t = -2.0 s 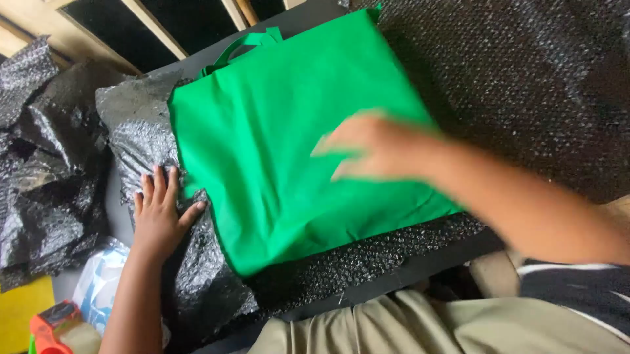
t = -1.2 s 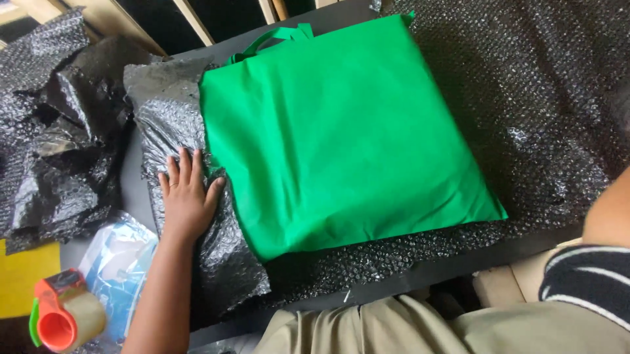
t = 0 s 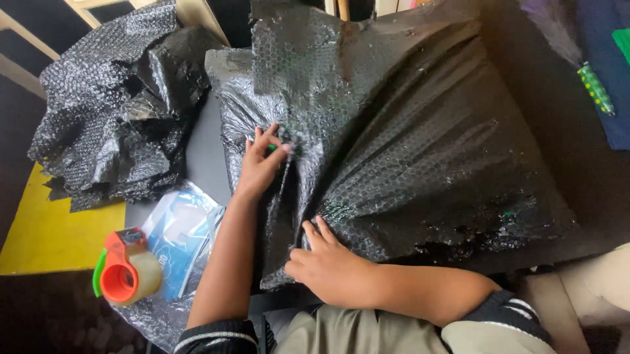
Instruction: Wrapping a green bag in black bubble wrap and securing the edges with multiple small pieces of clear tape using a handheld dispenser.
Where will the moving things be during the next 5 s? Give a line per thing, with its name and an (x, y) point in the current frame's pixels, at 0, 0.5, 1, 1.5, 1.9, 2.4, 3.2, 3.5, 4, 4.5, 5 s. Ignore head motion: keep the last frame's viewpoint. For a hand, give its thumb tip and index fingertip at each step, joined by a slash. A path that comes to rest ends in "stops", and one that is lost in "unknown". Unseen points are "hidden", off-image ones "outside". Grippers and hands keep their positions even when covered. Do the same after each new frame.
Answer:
black bubble wrap sheet: (384, 148) (385, 155) (376, 160) (367, 162) (366, 166) (381, 150) (370, 147) (378, 151) (371, 144) (374, 144) (377, 149)
left hand: (286, 150)/(279, 153) (285, 151)/(277, 146) (283, 158)/(279, 134) (283, 163)/(273, 166) (291, 168)/(281, 175) (295, 168)/(284, 172) (256, 186)/(238, 136) (280, 183)/(252, 130) (289, 179)/(277, 135) (280, 166)/(276, 140) (279, 168)/(281, 146)
right hand: (304, 271)/(299, 275) (317, 289)/(315, 287) (538, 154)/(562, 126) (512, 207)/(527, 175) (528, 238)/(525, 233) (539, 193)/(558, 151) (442, 149)/(440, 86) (308, 150)/(302, 107) (291, 110)/(273, 89) (275, 139)/(259, 120) (274, 144)/(262, 129)

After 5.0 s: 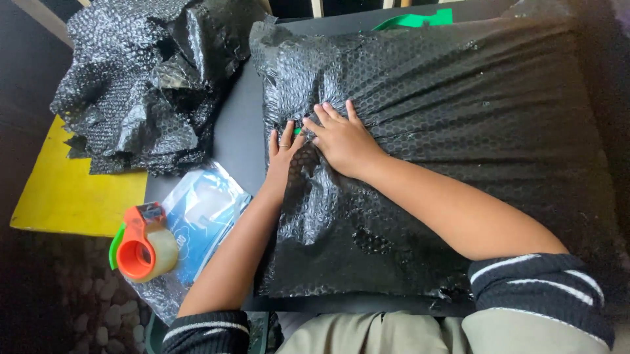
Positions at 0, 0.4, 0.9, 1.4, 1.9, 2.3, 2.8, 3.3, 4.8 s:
black bubble wrap sheet: (428, 162) (419, 147) (423, 144) (433, 155) (418, 158) (416, 158) (432, 163) stops
orange and green tape dispenser: (144, 245) (144, 245) (144, 245) (144, 245) (144, 245) (144, 245) (128, 214) (330, 156) (343, 161)
left hand: (313, 163)/(318, 140) (290, 148)/(290, 120) (296, 157)/(306, 125) (305, 158)/(310, 148) (290, 156)/(301, 141) (178, 234)/(106, 220) (159, 234)/(102, 211) (342, 211)/(310, 131) (355, 209)/(344, 198)
right hand: (314, 139)/(303, 121) (296, 170)/(303, 115) (297, 177)/(303, 114) (305, 160)/(304, 115) (315, 168)/(308, 119) (316, 167)/(308, 118) (326, 131)/(326, 84) (359, 79)/(316, 85) (362, 117)/(372, 121)

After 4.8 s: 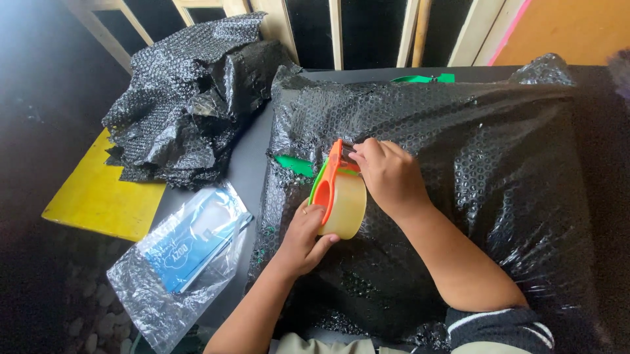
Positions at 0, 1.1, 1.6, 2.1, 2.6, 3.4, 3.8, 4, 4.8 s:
orange and green tape dispenser: (338, 194) (351, 220) (356, 207) (357, 218) (353, 220) (351, 224) (353, 222) (355, 223) (349, 224)
small piece of clear tape: hidden hidden (402, 216) (409, 164) (383, 168) (375, 170) (389, 162) (386, 166) (384, 167)
left hand: (340, 237)/(333, 227) (357, 267)/(332, 240) (353, 267)/(337, 236) (351, 264)/(335, 242) (349, 268)/(338, 241) (356, 273)/(334, 253) (359, 268)/(342, 248) (362, 267)/(344, 249) (352, 269)/(340, 251)
right hand: (354, 155)/(363, 159) (370, 214)/(391, 221) (423, 208)/(444, 219) (413, 144)/(436, 136) (375, 147)/(393, 146) (363, 156)/(385, 157) (381, 134)/(400, 134) (372, 141)/(392, 140) (376, 150)/(393, 136)

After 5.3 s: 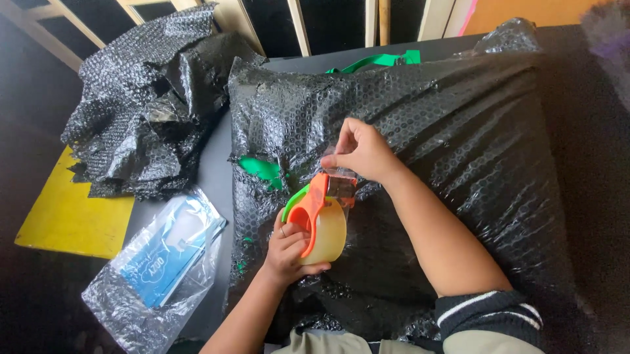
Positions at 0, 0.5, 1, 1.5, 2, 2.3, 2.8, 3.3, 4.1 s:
black bubble wrap sheet: (394, 197) (394, 197) (394, 197) (394, 197) (394, 197) (385, 208) (343, 240) (367, 215) (372, 204)
orange and green tape dispenser: (317, 221) (312, 237) (299, 218) (118, 242) (133, 264) stops
small piece of clear tape: (335, 165) (333, 182) (325, 187) (314, 198) (313, 161) (312, 133) (310, 73) (302, 112) (285, 104)
left hand: (329, 266)/(313, 250) (322, 278)/(308, 262) (294, 268)/(291, 249) (153, 260)/(132, 278) (216, 228)/(193, 182) (314, 219)/(311, 162) (281, 194)/(268, 144) (270, 198)/(260, 150) (282, 187)/(284, 159)
right hand: (322, 165)/(342, 150) (329, 175)/(341, 162) (324, 180)/(332, 184) (310, 208)/(321, 212) (307, 200)/(317, 202) (312, 204)/(315, 214) (307, 192)/(304, 116) (312, 178)/(299, 126) (286, 170)/(274, 124)

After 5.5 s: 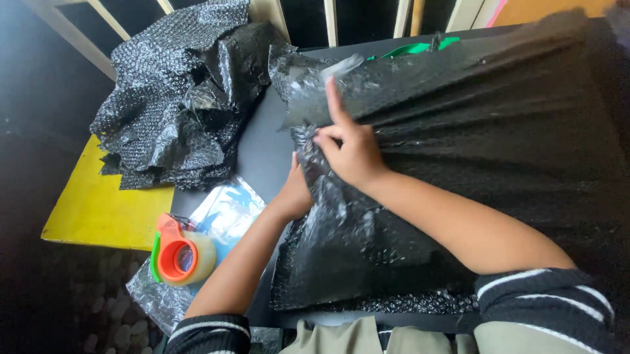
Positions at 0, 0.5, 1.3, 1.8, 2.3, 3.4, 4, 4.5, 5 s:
black bubble wrap sheet: (443, 172) (438, 175) (443, 178) (440, 177) (436, 179) (425, 177) (428, 178) (435, 181) (440, 182)
small piece of clear tape: (341, 69) (332, 91) (333, 97) (319, 98) (311, 152) (289, 159) (297, 155) (303, 152) (312, 152)
left hand: (328, 184)/(333, 155) (300, 162)/(308, 159) (315, 180)/(322, 156) (316, 184)/(319, 163) (314, 184)/(319, 165) (312, 184)/(316, 167) (317, 184)/(320, 169) stops
right hand: (319, 137)/(331, 80) (321, 152)/(321, 102) (321, 164)/(321, 104) (317, 150)/(315, 109) (324, 143)/(319, 141) (307, 149)/(294, 155) (313, 154)/(298, 158) (328, 145)/(315, 154) (337, 155)/(328, 159)

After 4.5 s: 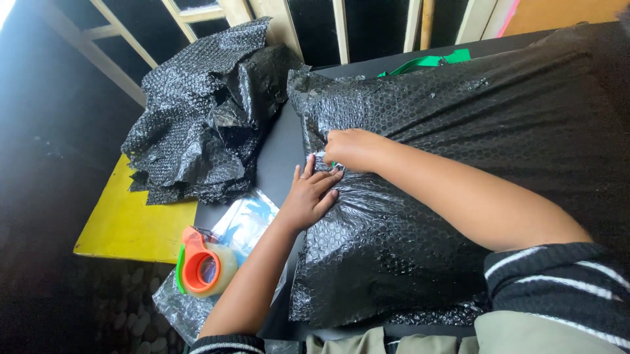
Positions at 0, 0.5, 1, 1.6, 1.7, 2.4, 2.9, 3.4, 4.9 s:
black bubble wrap sheet: (458, 187) (463, 188) (464, 184) (463, 181) (463, 182) (469, 188) (475, 184) (464, 126) (462, 144)
small piece of clear tape: (325, 161) (333, 161) (338, 157) (335, 159) (335, 159) (335, 159) (341, 155) (347, 105) (351, 114)
left hand: (336, 194)/(342, 176) (336, 194)/(341, 180) (343, 195)/(331, 158) (338, 178)/(314, 154) (344, 185)/(314, 155) (335, 221)/(302, 174) (336, 266)/(314, 207) (348, 211)/(328, 168) (279, 269)/(232, 252)
right hand: (348, 156)/(335, 164) (357, 164)/(348, 169) (362, 172)/(339, 163) (362, 172)/(341, 161) (365, 171)/(340, 161) (512, 161)/(485, 104) (628, 258)/outside (594, 182)/outside (591, 305)/(555, 261)

